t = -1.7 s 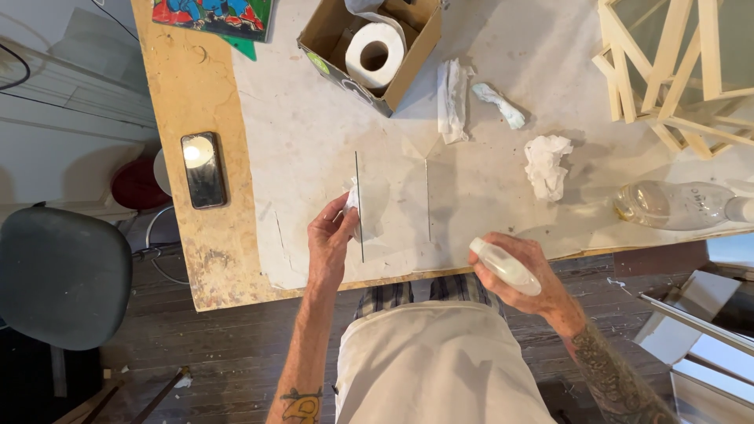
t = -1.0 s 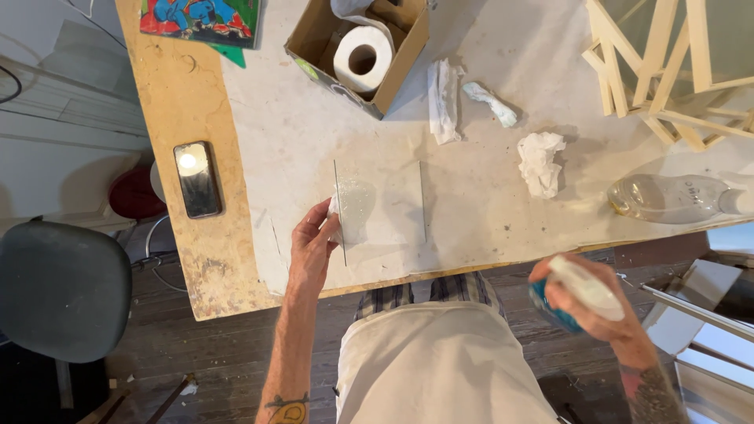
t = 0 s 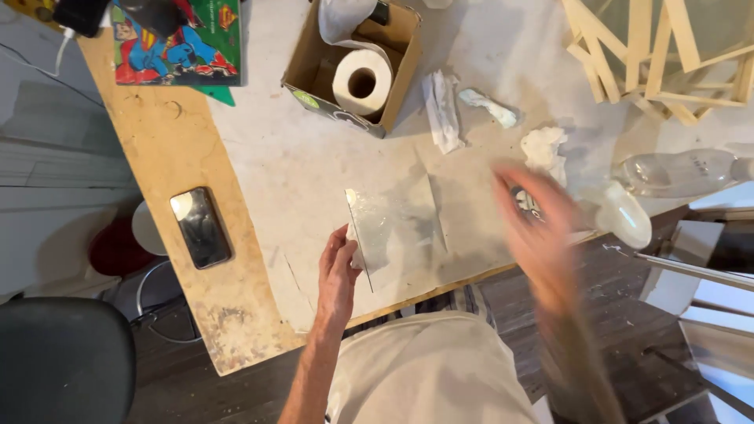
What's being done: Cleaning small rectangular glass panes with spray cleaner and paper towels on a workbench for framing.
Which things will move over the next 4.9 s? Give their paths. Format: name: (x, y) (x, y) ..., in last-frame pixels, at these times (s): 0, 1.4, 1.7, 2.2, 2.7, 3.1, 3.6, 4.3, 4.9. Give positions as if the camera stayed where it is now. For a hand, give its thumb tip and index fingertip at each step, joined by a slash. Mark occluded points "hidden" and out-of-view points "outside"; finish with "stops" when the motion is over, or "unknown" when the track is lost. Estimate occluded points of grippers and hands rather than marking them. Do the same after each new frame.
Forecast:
crumpled blue-tinged paper towel: (489, 107) (365, 218) (407, 220) (468, 208) (460, 207) (426, 227) (400, 224) (389, 258) (387, 269)
left hand: (352, 243)/(358, 228) (351, 246)/(358, 229) (345, 249)/(353, 231) (349, 248)/(352, 226) (323, 245)/(336, 228) (362, 252)/(351, 233) (408, 244)/(397, 235) (390, 269)/(387, 255) (385, 278)/(381, 261)
right hand: (518, 189)/(530, 177) (362, 214)/(358, 203) (407, 222)/(408, 206) (464, 203)/(466, 198) (460, 210)/(471, 203) (425, 229)/(428, 217) (401, 236)/(405, 209) (395, 257)/(398, 235) (393, 272)/(395, 253)

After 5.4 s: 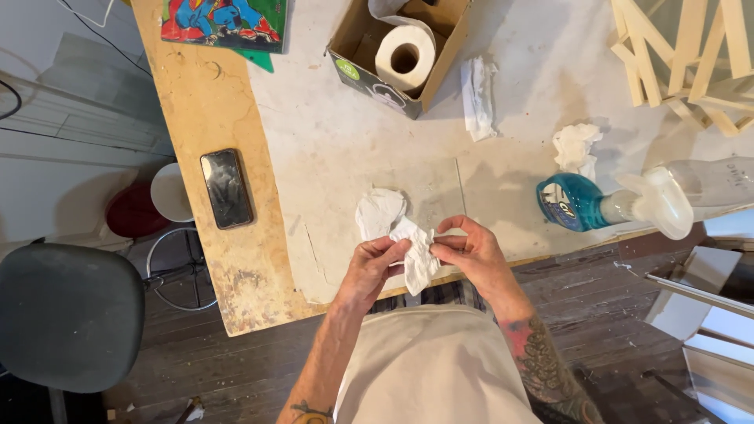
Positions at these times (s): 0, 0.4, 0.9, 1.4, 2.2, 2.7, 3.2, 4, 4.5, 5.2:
crumpled blue-tinged paper towel: (416, 253) (416, 253) (419, 254) (423, 252) (439, 245) (453, 246) (496, 260) (494, 352) (420, 291) (441, 300)
small torn paper towel scrap: hidden hidden (449, 248) (458, 236) (479, 237) (529, 267) (580, 297) (468, 301) (441, 302) hidden
left hand: (409, 244)/(412, 246) (406, 244)/(407, 241) (415, 243)/(415, 246) (417, 248)/(411, 245) (426, 236)/(418, 230) (437, 260)/(436, 241) (475, 282)/(488, 250) (474, 340)/(469, 342) (410, 295)/(403, 296) (429, 297)/(428, 294)
right hand: (428, 250)/(435, 233) (432, 247)/(440, 233) (429, 258)/(431, 246) (435, 237)/(433, 235) (461, 237)/(462, 230) (471, 243)/(462, 235) (566, 286)/(550, 280) (488, 347)/(485, 346) (446, 301)/(445, 296) (448, 301)/(442, 293)

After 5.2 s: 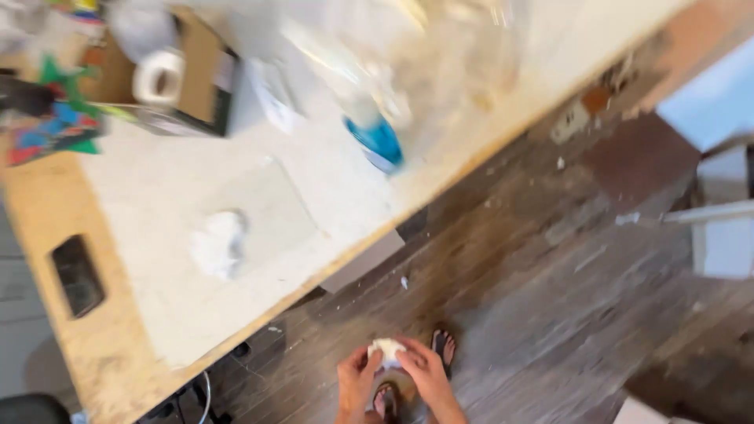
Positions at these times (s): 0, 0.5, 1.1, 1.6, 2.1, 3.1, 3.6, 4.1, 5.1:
small rectangular glass pane: (256, 216) (256, 216) (309, 253) (292, 251) (287, 250) (282, 250) (271, 251) (280, 253) (287, 262)
blue cleaner spray bottle: (359, 112) (359, 112) (359, 112) (512, 151) (481, 206) (563, 178) (540, 102) (518, 91) (518, 91)
white paper towel pad: (219, 243) (219, 243) (219, 243) (244, 267) (239, 263) (237, 268) (224, 270) (227, 277) (242, 275)
crumpled blue-tinged paper towel: (386, 351) (214, 334) (352, 235) (355, 122) (355, 122) (355, 122) (355, 122) (361, 138) (287, 183)
left hand: (379, 353)/(381, 350) (232, 339)/(250, 316) (233, 290)/(228, 291) (212, 284)/(232, 271) (206, 286)/(228, 269) (172, 296)/(223, 278) (173, 281)/(218, 266) (196, 289)/(221, 281) (208, 309)/(241, 287)
right hand: (403, 350)/(397, 340) (354, 268)/(367, 240) (377, 224)/(388, 201) (450, 141)/(497, 33) (399, 211)/(407, 193) (518, 197)/(468, 165) (525, 89)/(544, 11) (365, 135)/(368, 101) (288, 193)/(281, 182)

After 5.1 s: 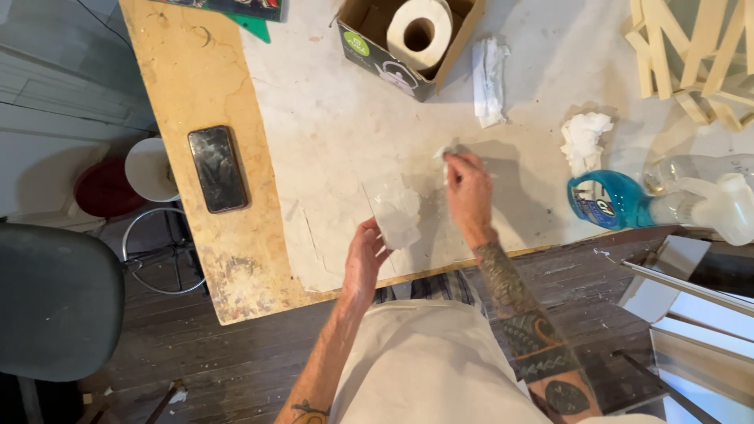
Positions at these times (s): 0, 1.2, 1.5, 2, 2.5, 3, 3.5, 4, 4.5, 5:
small rectangular glass pane: (418, 212) (421, 211) (423, 213) (427, 215) (426, 217) (431, 208) (442, 195) (435, 211) (436, 224) (438, 202)
white paper towel pad: (397, 217) (399, 218) (396, 220) (401, 223) (401, 221) (377, 216) (388, 221) (399, 226) (385, 230) (378, 220)
crumpled blue-tinged paper towel: (448, 160) (460, 200) (423, 256) (374, 298) (379, 288) (393, 223) (371, 207) (449, 171) (516, 140) (516, 140)
long folded white paper towel: (490, 81) (490, 81) (490, 81) (490, 81) (490, 81) (490, 81) (490, 81) (482, 83) (460, 168) (394, 198)
left hand: (370, 232)/(384, 219) (344, 232)/(377, 231) (338, 228)/(378, 229) (338, 224)/(383, 228) (334, 223)/(383, 228) (336, 227)/(377, 229) (343, 229)/(387, 223) (388, 236)/(386, 226) (394, 243)/(387, 225) (393, 243)/(388, 224)
right hand: (446, 169)/(442, 157) (464, 215)/(458, 203) (434, 258)/(425, 246) (396, 297)/(386, 288) (407, 282)/(396, 272) (400, 234)/(396, 225) (391, 209)/(385, 198) (479, 74)/(491, 53) (462, 162)/(461, 151) (413, 199)/(405, 187)

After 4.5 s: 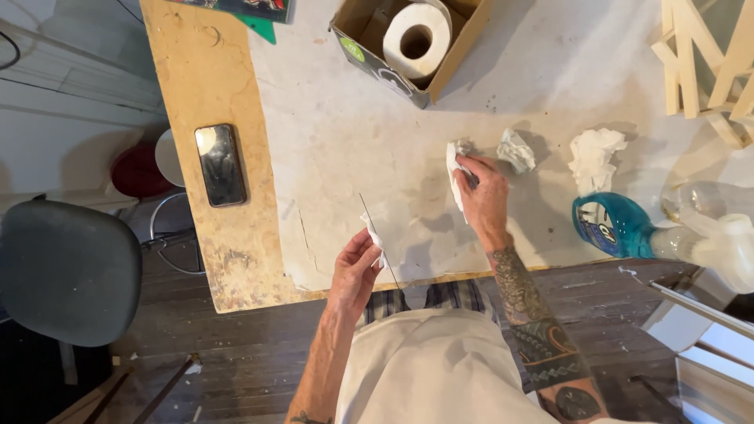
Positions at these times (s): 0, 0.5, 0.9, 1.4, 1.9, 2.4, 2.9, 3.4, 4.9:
small rectangular glass pane: (424, 231) (427, 209) (423, 212) (420, 217) (421, 219) (428, 217) (423, 216) (419, 214) (432, 214)
white paper towel pad: (372, 233) (365, 222) (367, 223) (369, 225) (367, 234) (372, 229) (367, 231) (370, 230) (387, 223)
long folded white paper towel: (457, 174) (382, 203) (378, 222) (375, 260) (385, 289) (366, 304) (366, 291) (443, 202) (468, 168)
left hand: (379, 247)/(374, 228) (378, 247)/(375, 228) (379, 246)/(375, 228) (376, 247)/(374, 228) (374, 243)/(371, 229) (376, 231)/(373, 224) (373, 235)/(371, 229) (372, 237)/(374, 228) (396, 239)/(389, 228)
right hand: (455, 169)/(456, 158) (393, 206)/(386, 194) (391, 227)/(381, 211) (400, 258)/(388, 241) (405, 288)/(397, 278) (391, 306)/(384, 294) (399, 289)/(391, 277) (435, 210)/(435, 200) (457, 168)/(456, 156)

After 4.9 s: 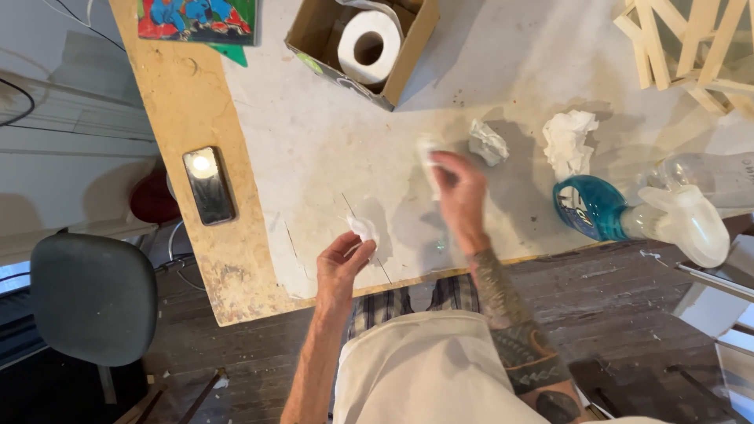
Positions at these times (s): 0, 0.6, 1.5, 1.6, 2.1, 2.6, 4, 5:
white paper towel pad: (363, 228) (354, 248) (362, 243) (361, 244) (359, 243) (360, 239) (354, 250) (310, 242)
long folded white paper towel: (430, 167) (345, 221) (398, 257) (462, 202) (379, 281) (407, 240) (348, 230) (485, 208)
left hand: (372, 243)/(366, 233) (328, 245)/(360, 229) (306, 242)/(361, 232) (307, 241)/(362, 231) (308, 239)/(362, 235) (315, 238)/(363, 236) (319, 245)/(358, 234) (315, 251)/(305, 246)
right hand: (425, 168)/(421, 156) (373, 213)/(365, 204) (403, 256)/(396, 247) (448, 228)/(445, 215) (405, 270)/(392, 264) (417, 246)/(409, 241) (373, 238)/(363, 231) (491, 213)/(489, 204)

